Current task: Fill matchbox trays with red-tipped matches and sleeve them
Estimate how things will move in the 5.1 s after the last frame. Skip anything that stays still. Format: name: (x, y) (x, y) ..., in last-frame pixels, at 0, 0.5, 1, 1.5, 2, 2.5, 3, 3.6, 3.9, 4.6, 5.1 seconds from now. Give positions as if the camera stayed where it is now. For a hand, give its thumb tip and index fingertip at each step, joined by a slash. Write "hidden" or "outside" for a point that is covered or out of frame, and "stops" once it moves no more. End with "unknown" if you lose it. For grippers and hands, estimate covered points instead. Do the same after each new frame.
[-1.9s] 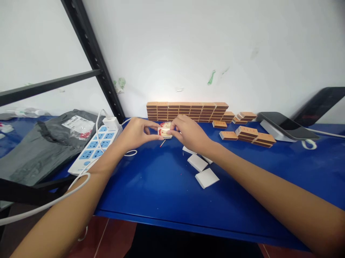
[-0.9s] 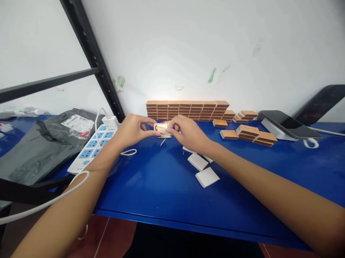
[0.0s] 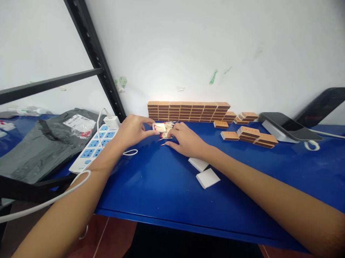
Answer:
white matchbox tray with matches: (160, 128) (160, 128) (160, 128) (159, 128) (164, 132) (166, 132) (166, 132) (160, 125) stops
small bunch of red-tipped matches: (163, 143) (161, 144) (161, 145) (162, 147) (166, 129) hidden hidden hidden hidden hidden hidden
left hand: (159, 133)/(156, 126) (159, 134)/(156, 126) (159, 134)/(156, 127) (159, 134)/(156, 127) (165, 139)/(161, 129) (167, 139)/(163, 130) (167, 140)/(163, 130) (161, 129)/(156, 124) (161, 130)/(156, 124) (161, 131)/(157, 125) (159, 132)/(155, 126)
right hand: (166, 143)/(168, 140) (168, 143)/(168, 146) (165, 140)/(165, 143) (166, 144)/(167, 147) (171, 129)/(171, 131) (171, 131)/(173, 131) (169, 132)/(172, 133) (169, 139)/(166, 141) (169, 139)/(167, 141) (168, 138)/(168, 141) (169, 137)/(170, 140)

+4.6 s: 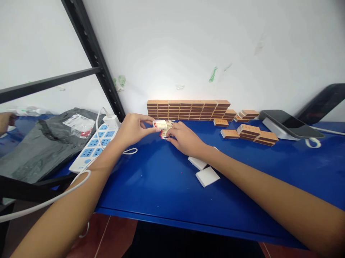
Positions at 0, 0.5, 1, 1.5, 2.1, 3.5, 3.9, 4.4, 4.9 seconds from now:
white matchbox tray with matches: (160, 125) (158, 125) (159, 127) (157, 124) (158, 124) (158, 125) (164, 130) stops
small bunch of red-tipped matches: hidden (166, 138) (164, 141) (161, 142) (164, 143) (168, 151) (167, 129) hidden hidden
left hand: (160, 129)/(156, 124) (158, 131)/(154, 125) (159, 133)/(155, 126) (157, 130)/(154, 123) (157, 130)/(154, 123) (158, 132)/(154, 125) (164, 137)/(161, 128) (168, 139)/(163, 130) (167, 139)/(163, 130)
right hand: (167, 137)/(167, 139) (168, 136)/(169, 139) (170, 131)/(170, 134) (164, 141)/(167, 141) (168, 141)/(169, 142) (175, 149)/(176, 156) (173, 130)/(175, 133) (171, 131)/(173, 131) (170, 131)/(173, 133)

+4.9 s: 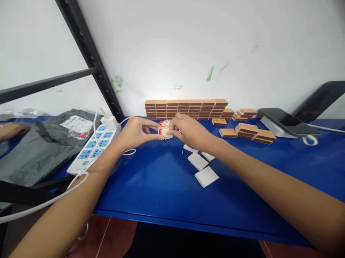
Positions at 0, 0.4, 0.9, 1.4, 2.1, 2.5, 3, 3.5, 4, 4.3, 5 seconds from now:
white matchbox tray with matches: (164, 131) (156, 122) (156, 124) (156, 124) (156, 124) (156, 125) (156, 125) (156, 125) (157, 127) (158, 130) (166, 134)
small bunch of red-tipped matches: hidden hidden (164, 140) (162, 144) (162, 146) (161, 146) (161, 148) (161, 148) (162, 145) (164, 140) (166, 132)
left hand: (165, 139)/(162, 130) (158, 128)/(152, 122) (156, 128)/(152, 123) (156, 129)/(151, 124) (156, 130)/(152, 124) (157, 130)/(152, 124) (156, 130)/(152, 124) (157, 131)/(152, 126) (157, 132)/(153, 126) (158, 135)/(154, 128) (165, 142)/(161, 133)
right hand: (169, 131)/(172, 133) (170, 126)/(172, 130) (166, 139)/(169, 141) (167, 141)/(168, 143) (171, 143)/(172, 148) (167, 142)/(167, 147) (166, 145)/(166, 149) (166, 146)/(167, 150) (168, 143)/(169, 147) (169, 138)/(171, 143) (171, 131)/(175, 137)

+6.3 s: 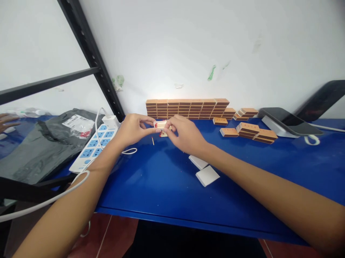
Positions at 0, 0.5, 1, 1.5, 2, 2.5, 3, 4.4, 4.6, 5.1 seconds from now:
small bunch of red-tipped matches: hidden hidden (163, 137) (163, 138) (164, 126) (164, 127) hidden hidden hidden hidden
left hand: (162, 131)/(157, 124) (158, 125)/(153, 121) (159, 127)/(155, 123) (159, 128)/(154, 124) (160, 133)/(157, 126) (164, 136)/(160, 127) (164, 136)/(161, 127) (162, 132)/(158, 125) (157, 126)/(151, 121) (157, 127)/(152, 122)
right hand: (166, 129)/(167, 132) (161, 141)/(164, 144) (167, 136)/(167, 138) (168, 136)/(168, 140) (170, 126)/(169, 129) (169, 128)/(168, 131) (168, 129)/(167, 132) (170, 125)/(169, 128) (168, 134)/(167, 137) (167, 136)/(167, 139)

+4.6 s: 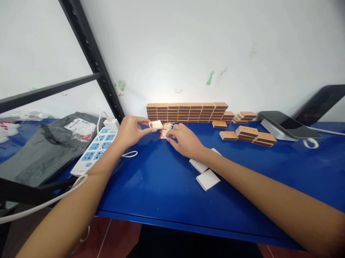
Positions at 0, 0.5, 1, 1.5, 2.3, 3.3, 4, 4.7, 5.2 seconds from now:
white matchbox tray with matches: (156, 125) (157, 125) (158, 126) (158, 126) (159, 128) (160, 131) (166, 135) (159, 128) (158, 128)
small bunch of red-tipped matches: hidden (163, 140) (162, 145) (161, 147) (163, 148) (164, 142) (167, 133) hidden hidden
left hand: (157, 129)/(152, 124) (158, 130)/(153, 125) (158, 131)/(154, 126) (158, 131)/(154, 126) (159, 132)/(155, 127) (160, 136)/(156, 130) (166, 144)/(163, 134) (160, 132)/(154, 126) (159, 132)/(154, 127)
right hand: (168, 137)/(168, 140) (168, 139)/(168, 142) (166, 143)/(167, 146) (162, 145)/(164, 146) (166, 146)/(167, 150) (167, 140)/(169, 144) (169, 133)/(169, 137) (167, 141)/(168, 144) (168, 141)/(169, 145)

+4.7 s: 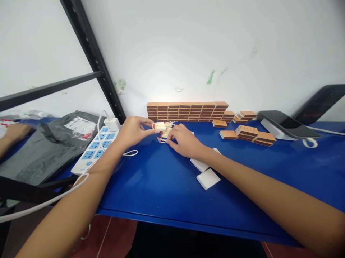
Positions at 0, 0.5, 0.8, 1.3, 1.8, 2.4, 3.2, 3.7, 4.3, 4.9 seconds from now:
white matchbox tray with matches: (159, 127) (158, 128) (158, 129) (164, 134) (164, 133) (162, 130) (158, 125) stops
small bunch of red-tipped matches: (163, 140) (163, 143) (165, 136) (165, 132) hidden hidden hidden hidden hidden hidden
left hand: (160, 131)/(155, 126) (159, 132)/(155, 126) (158, 134)/(154, 127) (164, 141)/(161, 133) (163, 140)/(160, 131) (162, 135)/(157, 128) (160, 129)/(154, 124) stops
right hand: (167, 140)/(169, 143) (168, 141)/(169, 144) (169, 135)/(171, 139) (170, 132)/(170, 134) (171, 132)/(173, 134) (170, 130)/(172, 133) (169, 139)/(168, 140) (169, 140)/(170, 142) stops

